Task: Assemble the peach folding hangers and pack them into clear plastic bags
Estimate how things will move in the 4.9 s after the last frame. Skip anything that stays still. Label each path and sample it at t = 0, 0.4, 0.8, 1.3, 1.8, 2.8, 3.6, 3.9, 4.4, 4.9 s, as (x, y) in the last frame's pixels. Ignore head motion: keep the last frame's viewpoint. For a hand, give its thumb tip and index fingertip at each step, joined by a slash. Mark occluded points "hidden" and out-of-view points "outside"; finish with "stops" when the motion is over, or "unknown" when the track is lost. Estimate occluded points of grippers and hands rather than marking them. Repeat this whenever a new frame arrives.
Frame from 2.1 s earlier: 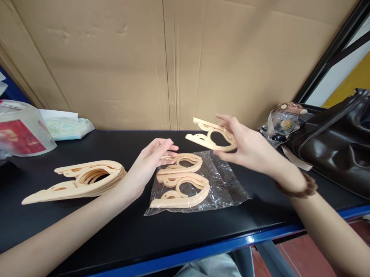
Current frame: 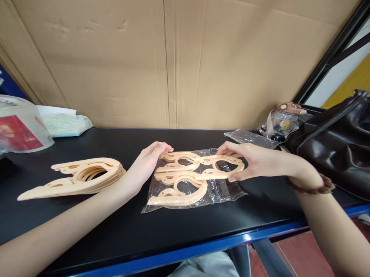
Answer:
peach folding hanger: (219, 167) (193, 167) (184, 167) (186, 167) (182, 198) (194, 184) (195, 185) (196, 188) stops
clear plastic bag of peach hangers: (190, 181) (186, 180) (187, 180) (188, 179) (182, 202) (195, 184) (195, 193) (197, 196) stops
left hand: (168, 145)/(172, 152) (168, 144)/(172, 151) (168, 145)/(172, 152) (181, 157)/(187, 157) (178, 156)/(165, 175) (174, 155)/(169, 149) (171, 163)/(169, 170) (165, 165)/(168, 177) (171, 172)/(188, 167) (171, 181)/(193, 178)
right hand: (230, 179)/(219, 159) (207, 180)/(206, 154) (206, 173)/(205, 155) (210, 156)/(206, 145) (219, 147)/(217, 140) (214, 155)/(214, 148) (222, 164)/(220, 170) (229, 166)/(222, 176) (211, 181)/(218, 177) (213, 179)/(203, 183)

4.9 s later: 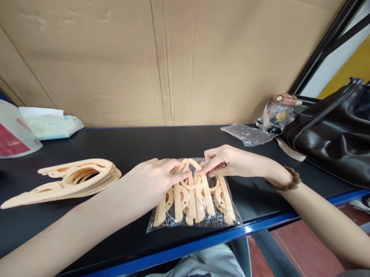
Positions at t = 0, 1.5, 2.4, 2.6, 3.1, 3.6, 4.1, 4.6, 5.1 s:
peach folding hanger: (193, 187) (192, 185) (193, 184) (184, 156) (171, 140) hidden hidden hidden hidden
clear plastic bag of peach hangers: (194, 195) (193, 193) (199, 193) (186, 163) (173, 142) (171, 131) (167, 134) stops
left hand: (166, 179)/(189, 175) (162, 166)/(162, 172) (181, 167)/(184, 153) (183, 165)/(189, 151) (177, 168)/(178, 155) (172, 147)/(175, 131) (178, 153)/(179, 140) (180, 156)/(180, 143) (180, 155)/(179, 145)
right hand: (210, 174)/(199, 180) (212, 166)/(212, 164) (227, 190)/(202, 173) (202, 167)/(192, 147) (191, 172)/(184, 150) (180, 147)/(175, 150) (174, 129)/(171, 130) (171, 127)/(171, 130) (172, 126)/(173, 128)

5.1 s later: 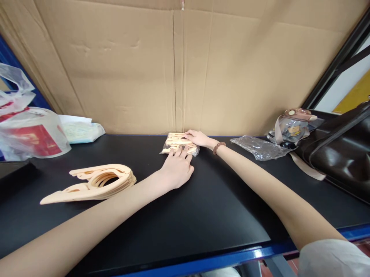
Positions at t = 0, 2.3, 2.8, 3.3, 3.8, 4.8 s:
stack of peach folding hangers: (95, 183) (136, 151) stops
clear plastic bag: (260, 148) (209, 202) (214, 205) (216, 200) (214, 199) (209, 192)
left hand: (192, 164)/(191, 154) (144, 155)/(148, 126) (183, 232)/(188, 184) (191, 240)/(197, 180) (176, 213)/(179, 170) (190, 212)/(189, 166)
right hand: (184, 135)/(184, 137) (233, 180)/(226, 183) (237, 202)/(226, 187) (225, 220)/(202, 196) (222, 231)/(199, 193) (196, 210)/(180, 183)

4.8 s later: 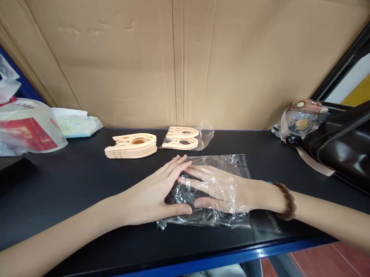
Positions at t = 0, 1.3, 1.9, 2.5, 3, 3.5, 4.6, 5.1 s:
clear plastic bag: (213, 191) (211, 189) (212, 188) (211, 187) (210, 186) (209, 185) (202, 188) (202, 187)
peach folding hanger: hidden (132, 135) (252, 150) (240, 168) (230, 168) (212, 166) (190, 167) (186, 167)
left hand: (191, 210)/(190, 161) (191, 198)/(189, 160) (189, 190)/(188, 159) (189, 191)/(187, 158) unknown
right hand: (198, 208)/(180, 179) (138, 141)/(133, 116) (254, 159)/(245, 133) (248, 179)/(233, 150) (236, 179)/(222, 152) (227, 174)/(220, 154) (211, 170)/(206, 145) (207, 164)/(208, 141)

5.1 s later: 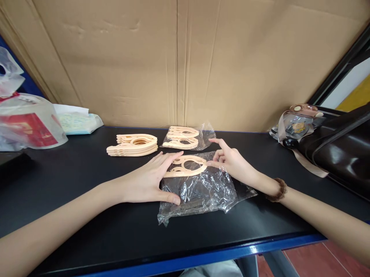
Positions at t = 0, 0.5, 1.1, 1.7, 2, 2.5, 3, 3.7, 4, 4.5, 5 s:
peach folding hanger: hidden hidden hidden (134, 134) (187, 134) (244, 163) (229, 183) (231, 189) (227, 190) (227, 182) (228, 182)
left hand: (182, 201)/(183, 153) (182, 191)/(190, 166) (180, 178)/(186, 160) (179, 174)/(185, 162) (179, 173)/(185, 161) (181, 173)/(185, 160) (181, 172)/(185, 159) (181, 173)/(186, 160) (182, 173)/(185, 160) (181, 175)/(185, 159) (183, 178)/(185, 159)
right hand: (206, 163)/(208, 141) (224, 153)/(218, 140) (155, 142)/(152, 134) (138, 142)/(131, 117) (192, 146)/(190, 122) (250, 170)/(242, 154) (240, 189)/(222, 170) (250, 197)/(223, 158) (246, 191)/(222, 153) (241, 179)/(221, 152) (242, 194)/(217, 158)

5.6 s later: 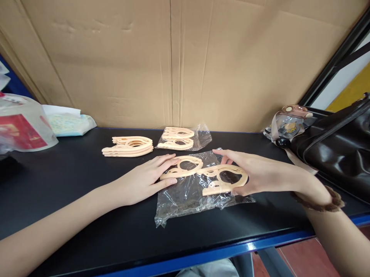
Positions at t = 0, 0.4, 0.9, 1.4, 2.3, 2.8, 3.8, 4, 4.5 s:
clear plastic bag: (198, 185) (193, 188) (193, 189) (191, 189) stops
peach folding hanger: (224, 179) (204, 190) (192, 194) (179, 198) (177, 201) stops
peach folding hanger: hidden hidden hidden hidden (131, 143) (151, 140) (220, 157) (239, 160) (246, 174)
left hand: (177, 179)/(180, 160) (176, 178)/(179, 159) (178, 196)/(178, 158) (177, 198)/(179, 159) (133, 150)/(129, 135) (155, 152)/(150, 128) (183, 177)/(184, 143) (175, 169)/(178, 148) (177, 173)/(180, 163)
right hand: (234, 190)/(213, 152) (216, 201)/(197, 159) (217, 196)/(198, 159) (208, 198)/(194, 156) (218, 153)/(212, 144) (211, 160)/(206, 143) (221, 175)/(211, 135) (238, 170)/(229, 138) (248, 183)/(232, 142)

